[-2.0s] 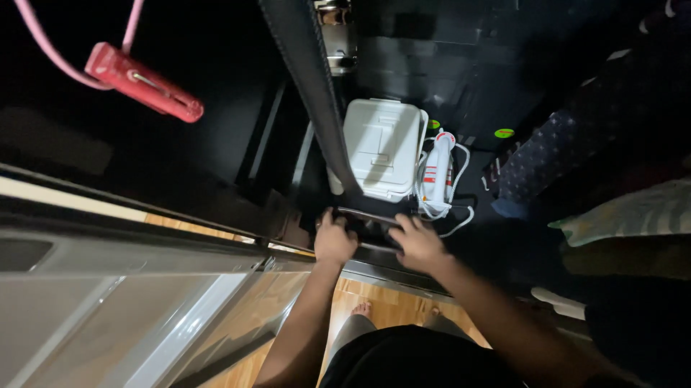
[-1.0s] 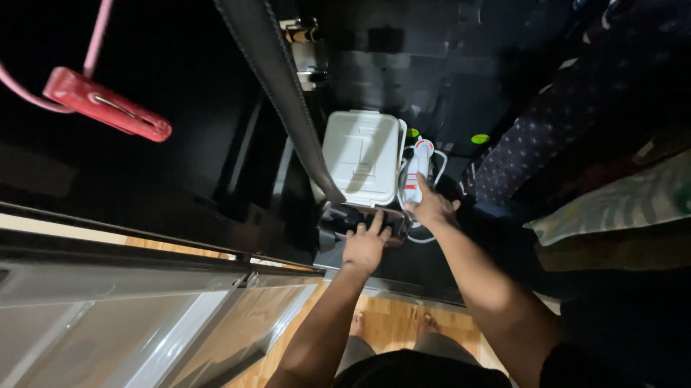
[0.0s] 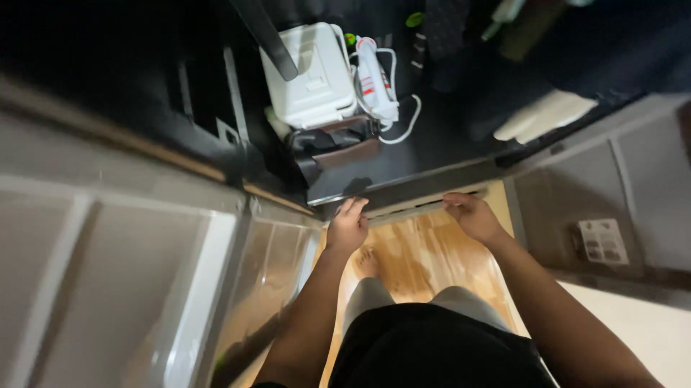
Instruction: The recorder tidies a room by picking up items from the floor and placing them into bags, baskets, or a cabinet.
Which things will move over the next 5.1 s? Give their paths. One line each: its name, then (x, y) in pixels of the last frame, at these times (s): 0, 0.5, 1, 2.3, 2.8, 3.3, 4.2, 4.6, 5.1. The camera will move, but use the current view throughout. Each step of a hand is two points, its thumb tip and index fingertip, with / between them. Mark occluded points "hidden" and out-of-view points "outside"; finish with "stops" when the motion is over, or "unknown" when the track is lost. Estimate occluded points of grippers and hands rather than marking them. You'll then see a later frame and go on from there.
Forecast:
gray wardrobe drawer: (405, 210) (405, 210) (405, 210) (389, 199) (377, 249) stops
gray wardrobe door with white label: (610, 205) (610, 205) (610, 205) (610, 205) (610, 205) (610, 205) (564, 88) (520, 100) (520, 100)
left hand: (362, 216)/(365, 199) (387, 229)/(382, 216) (367, 223)/(365, 220) (350, 204)/(354, 198) (359, 209)/(365, 203) (441, 207)/(438, 195) (478, 244)/(459, 224) (340, 356)/(331, 349) (304, 369)/(288, 373)
right hand: (445, 206)/(443, 199) (412, 226)/(413, 219) (400, 203)/(398, 197) (399, 180)/(398, 179) (410, 199)/(406, 195) (483, 214)/(490, 202) (496, 230)/(503, 214) (405, 297)/(397, 286) (340, 323)/(334, 316)

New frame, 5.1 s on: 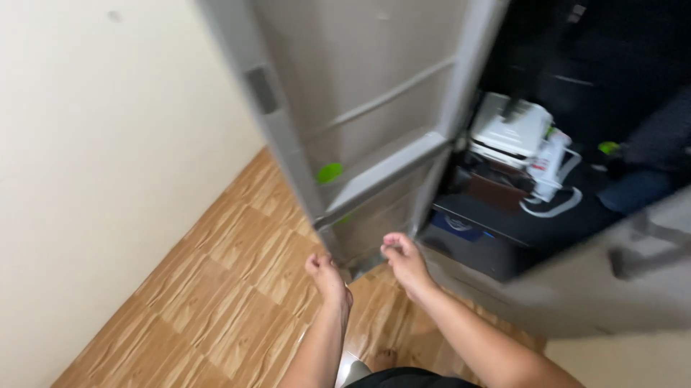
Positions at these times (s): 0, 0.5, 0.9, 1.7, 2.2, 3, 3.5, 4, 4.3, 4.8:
gray wardrobe door with white label: (626, 269) outside outside outside stops
gray wardrobe door with green stickers: (362, 135) (362, 135) (362, 135) (362, 135) (362, 135) (362, 135) (362, 135) (362, 135) (362, 135) (348, 56)
left hand: (329, 255)/(317, 249) (439, 214)/(441, 208) (498, 208)/(504, 204) (512, 208)/(517, 203) (518, 210)/(524, 206) (515, 222)/(521, 220) (516, 214)/(525, 212) (422, 157)/(427, 140) (342, 152)/(340, 140) (319, 164)/(330, 158)
right hand: (383, 248)/(383, 241) (488, 205)/(524, 192) (509, 205)/(561, 193) (521, 213)/(554, 212) (525, 217)/(546, 214) (522, 228)/(541, 224) (525, 220)/(543, 214) (427, 170)/(434, 154) (352, 157)/(352, 147) (377, 169)/(378, 163)

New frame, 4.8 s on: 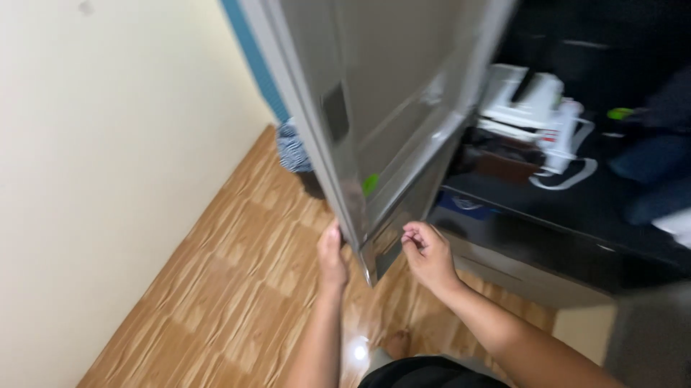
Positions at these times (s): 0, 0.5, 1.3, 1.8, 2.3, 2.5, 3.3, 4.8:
gray wardrobe door with white label: (653, 339) (653, 339) outside outside outside outside outside hidden
gray wardrobe door with green stickers: (383, 129) (495, 114) (678, 101) (678, 101) (629, 56) (607, 47) outside outside
left hand: (334, 230)/(345, 217) (491, 243)/(484, 227) outside (681, 299)/(684, 265) (648, 190)/(627, 165) (644, 194)/(611, 168) outside/(684, 176) (187, 378)/(183, 362)
right hand: (406, 236)/(406, 229) (595, 298)/(601, 291) outside (661, 334)/outside (624, 200)/outside (614, 202)/outside outside (212, 344)/(206, 341)

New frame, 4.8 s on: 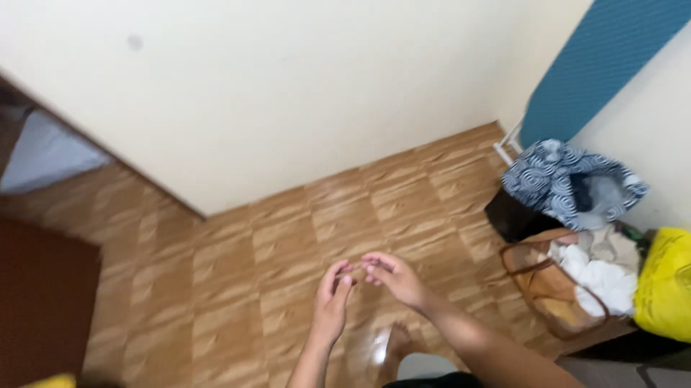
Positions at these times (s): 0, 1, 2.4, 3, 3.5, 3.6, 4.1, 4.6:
black tote with blue swirl-patterned bag: (567, 189) (567, 189) (559, 198) (563, 188) (572, 187) (570, 192) (565, 185) (547, 205)
left hand: (348, 278)/(347, 261) (508, 160)/(510, 163) (504, 174)/(512, 184) (511, 159)/(512, 161) (534, 194)/(537, 195) (539, 213)/(539, 217) (537, 190)/(538, 195) (562, 199)/(580, 196)
right hand: (370, 268)/(363, 259) (531, 203)/(529, 200) (558, 233)/(564, 255) (582, 217)/(582, 223) (559, 189)/(566, 196) (560, 191)/(578, 208) (549, 199)/(564, 194) (514, 229)/(512, 232)

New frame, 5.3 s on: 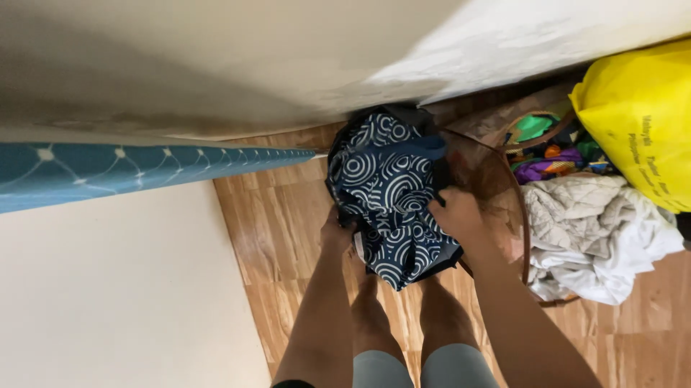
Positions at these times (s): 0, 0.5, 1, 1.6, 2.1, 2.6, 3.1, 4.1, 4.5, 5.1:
black tote with blue swirl-patterned bag: (393, 194) (378, 184) (380, 178) (390, 189) (434, 314) outside outside outside outside outside
left hand: (353, 223)/(336, 205) (354, 250)/(352, 255) (333, 204)/(330, 198) (387, 269)/(388, 245) outside/(528, 365) outside outside outside outside outside
right hand: (431, 202)/(442, 199) (448, 240)/(434, 222) (368, 259)/(364, 237) (398, 247)/(393, 255) outside outside outside outside outside outside

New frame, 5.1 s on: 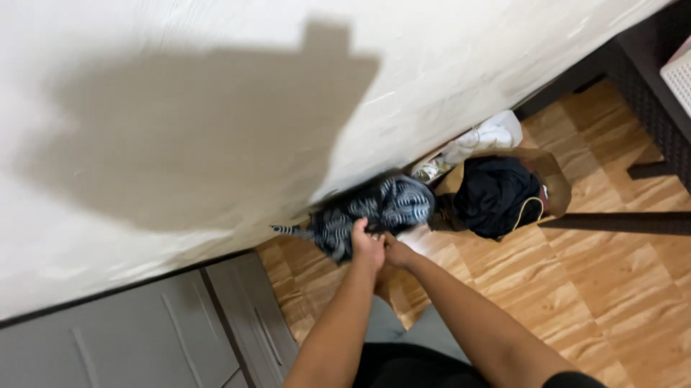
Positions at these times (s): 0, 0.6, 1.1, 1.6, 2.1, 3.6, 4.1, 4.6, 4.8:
black tote with blue swirl-patterned bag: (367, 216) (358, 211) (358, 187) stops
left hand: (363, 218)/(370, 220) (352, 215)/(352, 211) (347, 293)/(348, 281) outside outside outside outside outside outside
right hand: (373, 248)/(378, 238) (379, 239)/(377, 227) (374, 285)/(364, 283) outside outside outside outside outside outside

